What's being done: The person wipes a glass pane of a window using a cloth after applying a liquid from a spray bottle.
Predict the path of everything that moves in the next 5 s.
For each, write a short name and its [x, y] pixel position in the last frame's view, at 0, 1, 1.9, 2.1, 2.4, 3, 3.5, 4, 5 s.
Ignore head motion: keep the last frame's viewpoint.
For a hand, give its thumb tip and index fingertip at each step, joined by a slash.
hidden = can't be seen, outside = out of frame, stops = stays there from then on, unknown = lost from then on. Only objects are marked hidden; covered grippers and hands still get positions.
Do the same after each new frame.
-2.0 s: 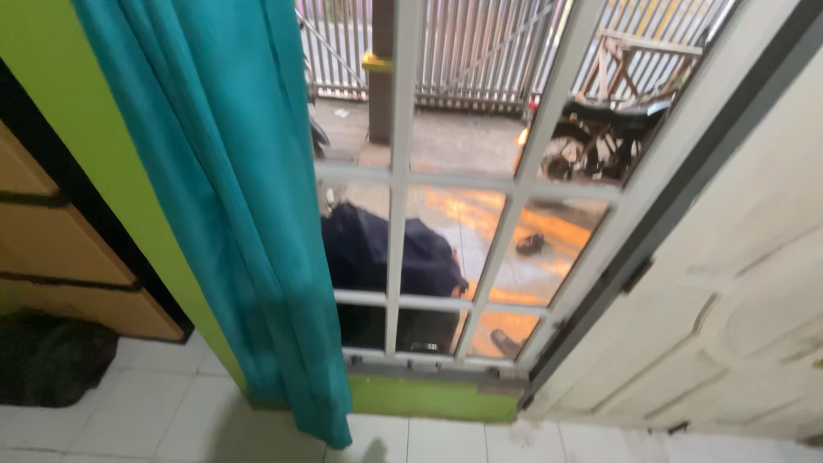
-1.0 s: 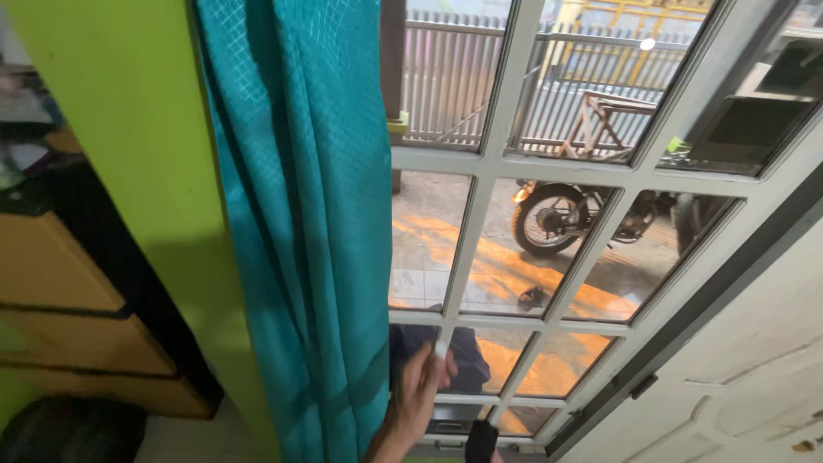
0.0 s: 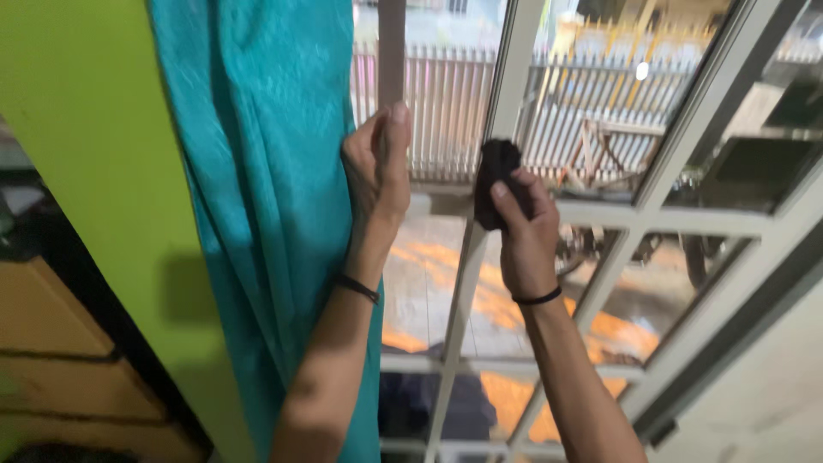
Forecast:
small white spray bottle: [452, 202] [434, 24] outside outside outside [397, 9] [310, 150] [354, 181] [205, 179]
black cloth: [498, 184] [475, 1] outside outside outside [417, 108] [360, 129] [404, 188] [352, 156]
teal curtain: [273, 231] [273, 231] [372, 70] [377, 74] [375, 70] [366, 125] [345, 124] [364, 132] [276, 148]
left hand: [401, 109]/[395, 154] [472, 23]/outside outside outside outside [400, 11]/outside [363, 153]/[263, 101] [383, 175]/[356, 172] [236, 177]/[228, 165]
right hand: [501, 184]/[507, 172] outside outside outside outside [393, 102]/[405, 83] [343, 115]/[331, 94] [387, 183]/[411, 164] [335, 139]/[342, 130]

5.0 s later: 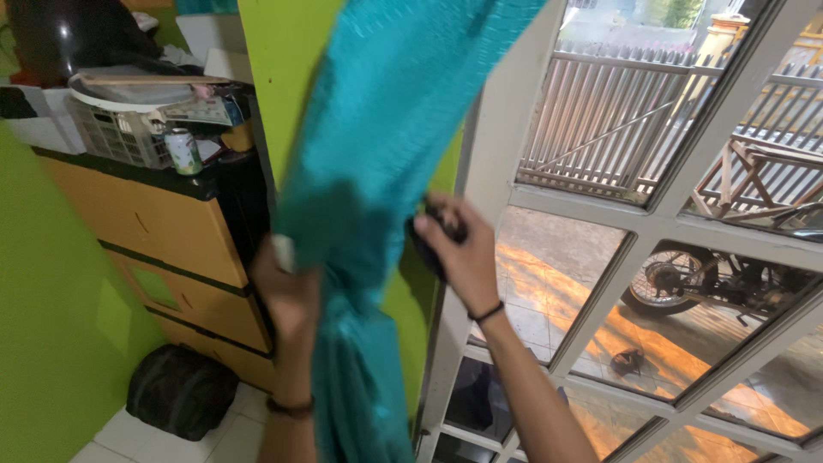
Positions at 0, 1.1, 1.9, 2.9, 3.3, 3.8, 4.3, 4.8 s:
small white spray bottle: [284, 253] [463, 270] [623, 166] [521, 105] [532, 99] [531, 55] [538, 70] [551, 59]
black cloth: [435, 239] [471, 229] [637, 261] [631, 231] [647, 174] outside [630, 28] [577, 47]
teal curtain: [354, 219] [402, 201] [496, 195] [496, 195] [496, 195] [434, 118] [419, 119] [424, 111]
left hand: [314, 251]/[306, 236] [478, 267]/[468, 261] [648, 161]/[633, 169] [552, 100]/[522, 108] [564, 71]/[540, 97] [563, 26]/[546, 61] [575, 49]/[548, 75] [555, 51]/[536, 86]
right hand: [419, 222]/[424, 205] [467, 210]/[465, 204] [674, 225]/[639, 228] [640, 235]/[639, 203] [656, 166]/[657, 141] [712, 7]/outside [630, 57]/[630, 32] [590, 75]/[574, 57]

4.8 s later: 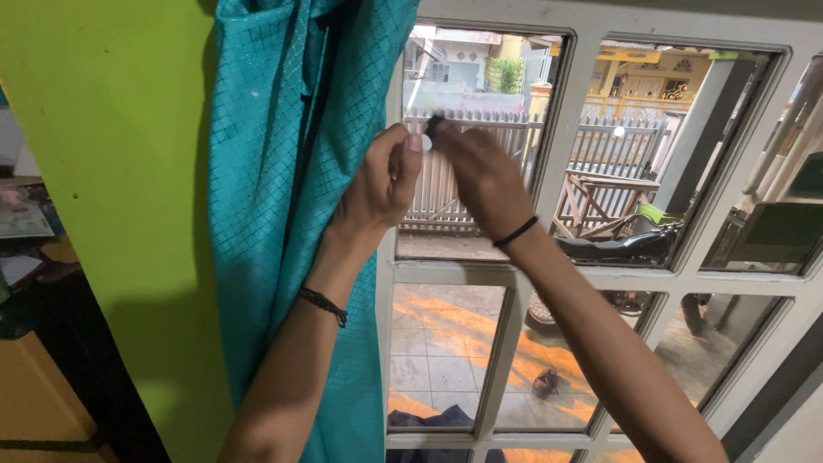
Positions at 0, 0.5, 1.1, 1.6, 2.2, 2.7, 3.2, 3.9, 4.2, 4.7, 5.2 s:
small white spray bottle: [417, 144] hidden hidden [408, 153] [418, 213] [425, 223] [430, 245] [423, 271] [422, 281] [421, 277] [416, 254]
black cloth: [437, 129] [459, 89] [433, 66] [470, 135] [513, 213] [508, 228] [506, 229] [544, 280] [542, 283] [530, 288] [531, 289]
teal curtain: [283, 231] [280, 231] [278, 234] [281, 233] [299, 232] [297, 238] [297, 246] [298, 256] [295, 256] [292, 265] [303, 266]
left hand: [417, 138]/[408, 167] [421, 126]/[403, 162] [424, 122]/[409, 162] [430, 132]/[423, 145] [444, 205]/[416, 209] [455, 220]/[432, 228] [457, 242]/[439, 254] [448, 273]/[421, 276] [446, 284]/[423, 287] [444, 279]/[415, 289] [443, 250]/[420, 268]
right hand: [454, 152]/[437, 137] [469, 115]/[456, 96] [445, 105]/[429, 75] [477, 169]/[465, 143] [513, 240]/[508, 220] [505, 250]/[501, 236] [505, 250]/[501, 238] [541, 297]/[545, 286] [537, 301]/[542, 291] [529, 308]/[531, 296] [526, 307]/[531, 295]

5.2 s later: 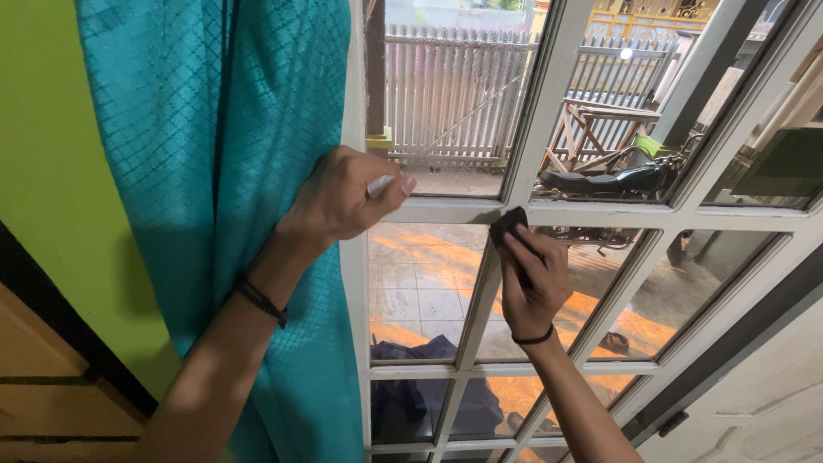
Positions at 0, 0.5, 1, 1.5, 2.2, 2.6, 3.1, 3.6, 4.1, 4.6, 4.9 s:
small white spray bottle: [381, 188] [373, 163] [365, 137] [359, 132] [353, 122] stops
black cloth: [509, 228] [422, 162] [452, 119] outside outside outside outside outside outside outside outside
teal curtain: [225, 199] [219, 193] [216, 187] [220, 185] [228, 188] [226, 183] stops
left hand: [409, 183]/[386, 204] [368, 126]/[360, 168] [350, 115]/[358, 163] [342, 107]/[357, 161] [332, 90]/[353, 145] [333, 90]/[351, 152] [335, 88]/[348, 149] [338, 93]/[351, 155] [337, 93]/[348, 154] [343, 92]/[355, 152] [343, 92]/[353, 155]
right hand: [503, 246]/[508, 233] [445, 187]/[425, 166] [467, 153]/[447, 135] [422, 49]/[412, 20] outside outside outside outside [494, 21]/[473, 3] outside outside

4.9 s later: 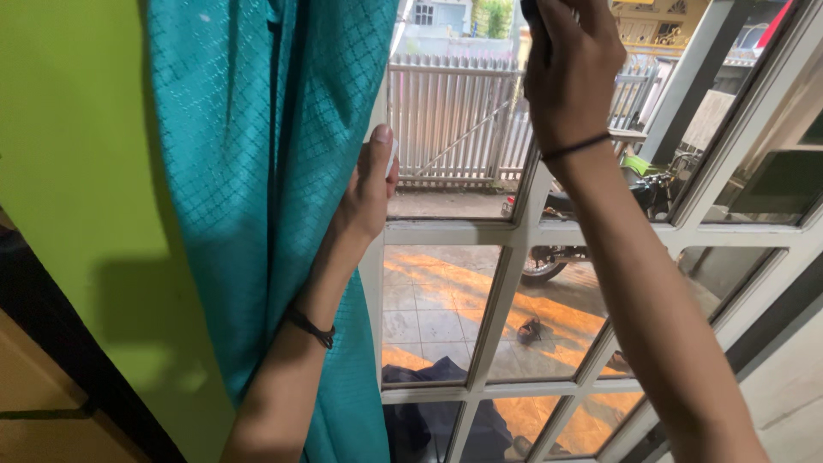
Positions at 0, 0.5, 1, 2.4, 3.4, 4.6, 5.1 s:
small white spray bottle: [391, 156] [393, 156] [394, 153] [381, 93] [377, 97] [377, 110] [376, 111]
black cloth: [531, 13] [516, 15] hidden hidden outside [460, 12] outside
left hand: [381, 128]/[385, 185] [381, 128]/[384, 186] [382, 125]/[385, 178] [398, 96]/[391, 103] [394, 100]/[389, 115] [395, 114]/[387, 113] [394, 114]/[387, 111]
right hand: [534, 20]/[532, 0] [521, 38]/[512, 19] outside [461, 11]/outside [448, 12]/outside [470, 48]/[444, 40] outside/[486, 5]

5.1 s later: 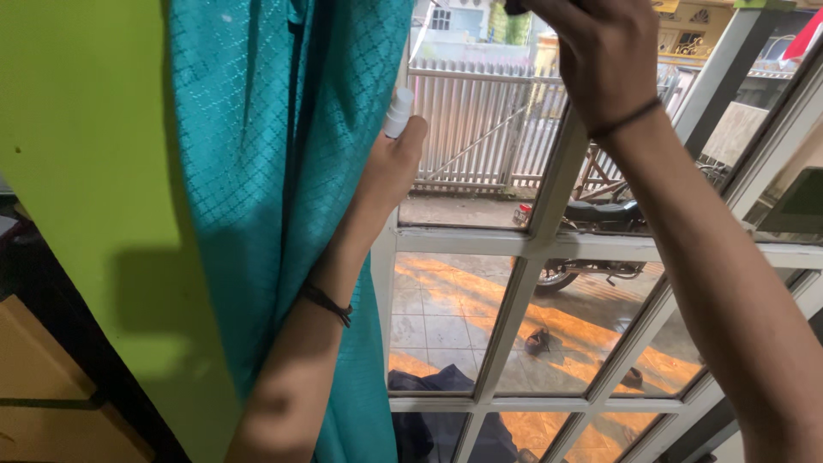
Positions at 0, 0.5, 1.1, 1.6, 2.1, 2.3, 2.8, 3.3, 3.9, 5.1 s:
black cloth: [517, 6] [526, 17] [535, 29] [531, 33] [511, 38] [514, 30] [522, 9] [480, 29] [436, 50] [440, 61]

